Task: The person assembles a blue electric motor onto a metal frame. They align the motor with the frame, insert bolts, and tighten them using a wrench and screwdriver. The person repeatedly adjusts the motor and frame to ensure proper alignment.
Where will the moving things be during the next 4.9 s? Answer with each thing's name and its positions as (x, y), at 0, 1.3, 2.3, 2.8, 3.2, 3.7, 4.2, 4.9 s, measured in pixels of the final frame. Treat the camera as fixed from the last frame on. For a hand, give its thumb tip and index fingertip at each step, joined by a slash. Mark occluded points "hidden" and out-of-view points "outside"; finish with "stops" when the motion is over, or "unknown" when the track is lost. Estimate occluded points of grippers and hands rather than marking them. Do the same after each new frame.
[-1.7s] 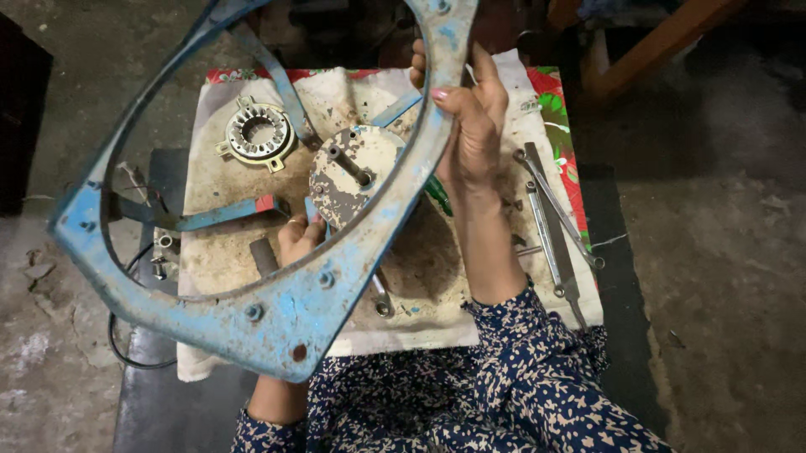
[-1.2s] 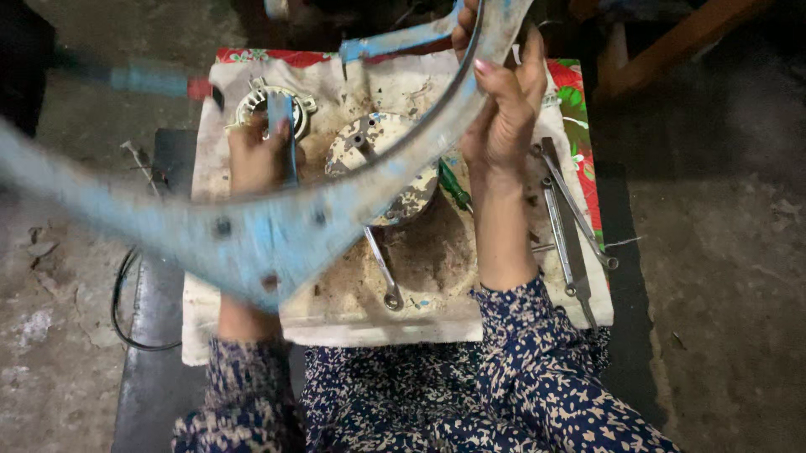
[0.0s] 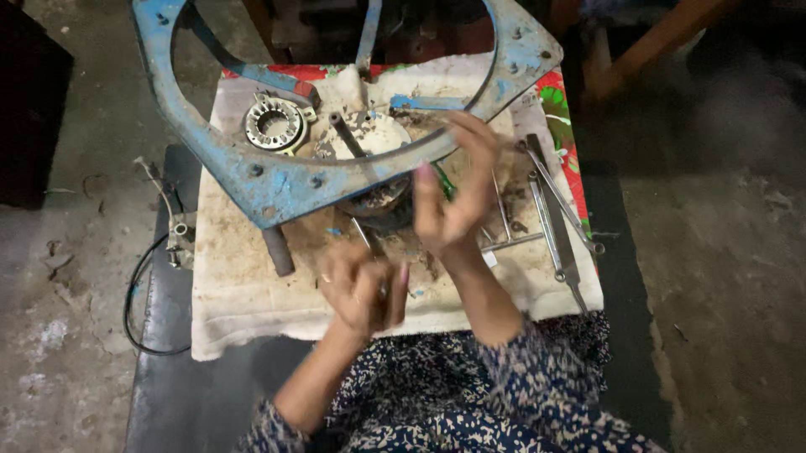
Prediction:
blue metal ring frame with legs: (334, 180) (350, 178) (369, 176) (380, 167) (372, 175) (368, 177) (362, 181) (371, 176)
left hand: (395, 246)/(380, 248) (388, 149)/(370, 136) (372, 157)/(385, 124) (377, 157)/(329, 132) (370, 154)/(336, 122) (370, 157)/(326, 133) (373, 157)/(327, 139) (374, 153)/(327, 145)
right hand: (425, 168)/(455, 134) (427, 209)/(448, 184) (434, 137)/(453, 115) (504, 60)/(483, 66) (491, 118)/(463, 101) (443, 159)/(448, 136) (434, 158)/(421, 145) (428, 128)/(423, 115)

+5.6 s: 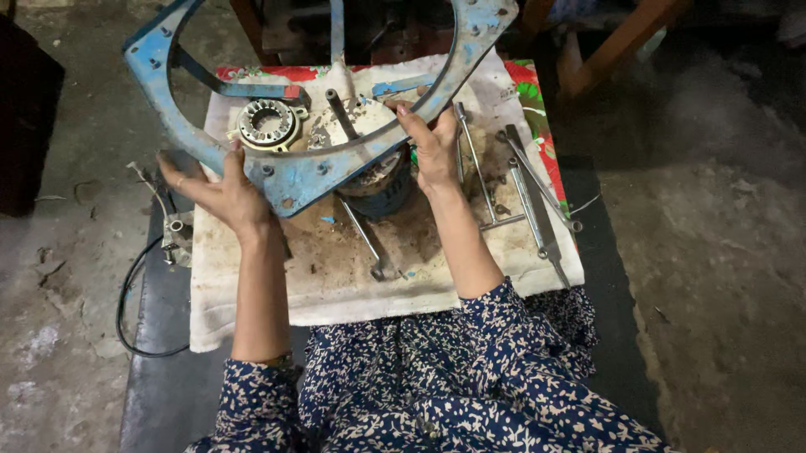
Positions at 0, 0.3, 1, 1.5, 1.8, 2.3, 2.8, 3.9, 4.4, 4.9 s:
blue metal ring frame with legs: (330, 167) (327, 165) (328, 163) (328, 173) (330, 164) (301, 160) (291, 165) (304, 226) (270, 121) (322, 36)
left hand: (234, 149)/(176, 141) (240, 159)/(258, 139) (256, 172)/(246, 161) (259, 189)/(247, 170) (244, 175)/(234, 158) (230, 192)/(214, 185) (224, 192)/(231, 174) (358, 229)/(311, 201) (317, 130)/(305, 81) (377, 127)/(337, 70)
right hand: (404, 111)/(417, 89) (400, 111)/(413, 90) (437, 89)/(445, 78) (442, 96)/(444, 90) (453, 105)/(456, 94) (443, 47)/(438, 38) (423, 16)/(410, 21) outside/(471, 2) outside/(476, 7) (464, 74)/(462, 84)

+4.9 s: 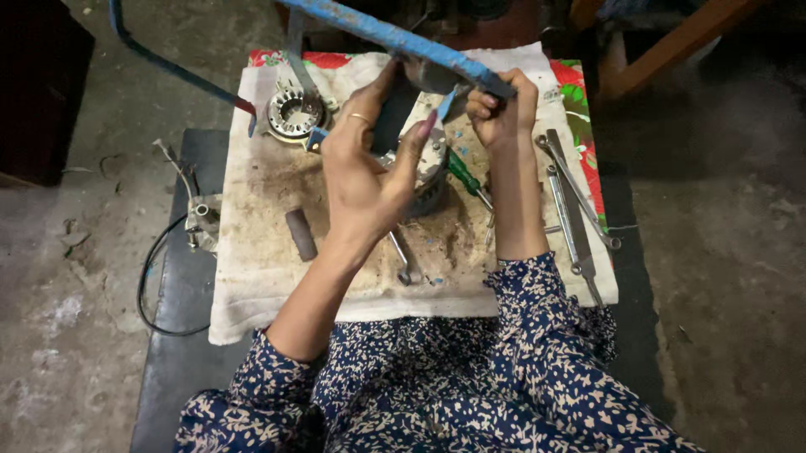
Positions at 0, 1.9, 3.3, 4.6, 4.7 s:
blue metal ring frame with legs: (359, 28) (360, 48) (356, 43) (343, 158) (345, 160)
left hand: (422, 127)/(386, 66) (417, 137)/(384, 157) (397, 99)/(419, 121) (397, 92)/(408, 93) (409, 94)/(415, 94)

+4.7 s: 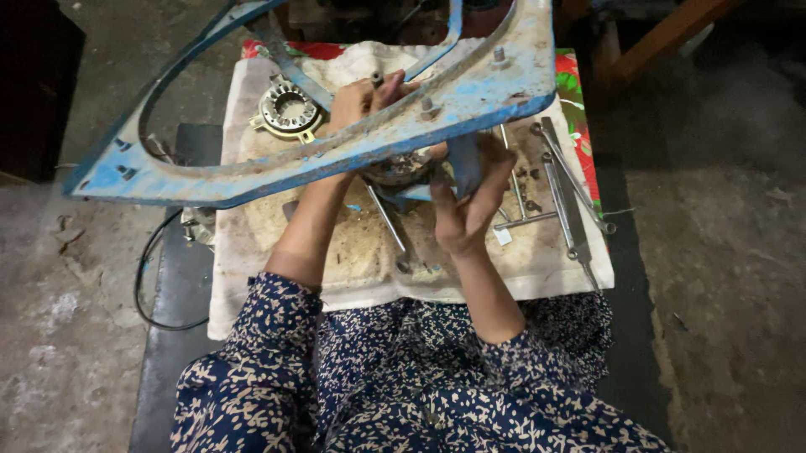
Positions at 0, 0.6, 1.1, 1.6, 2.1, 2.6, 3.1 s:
blue metal ring frame with legs: (340, 148) (290, 20) (285, 16) (278, 7) (268, 12) (289, 35) outside
blue electric motor: (401, 151) (404, 123) (405, 118) (399, 109) (399, 106) (398, 102) (403, 108)
left hand: (405, 81)/(412, 81) (423, 38)/(404, 51) (433, 38)/(407, 31) (407, 59)/(403, 41) (400, 68)/(373, 45) (417, 134)/(356, 41) (426, 123)/(361, 41)
right hand: (435, 183)/(467, 147) (483, 73)/(487, 69) (468, 47)/(485, 26) (471, 16)/(486, 22) (450, 82)/(470, 44) (421, 122)/(449, 53) (425, 117)/(451, 35)

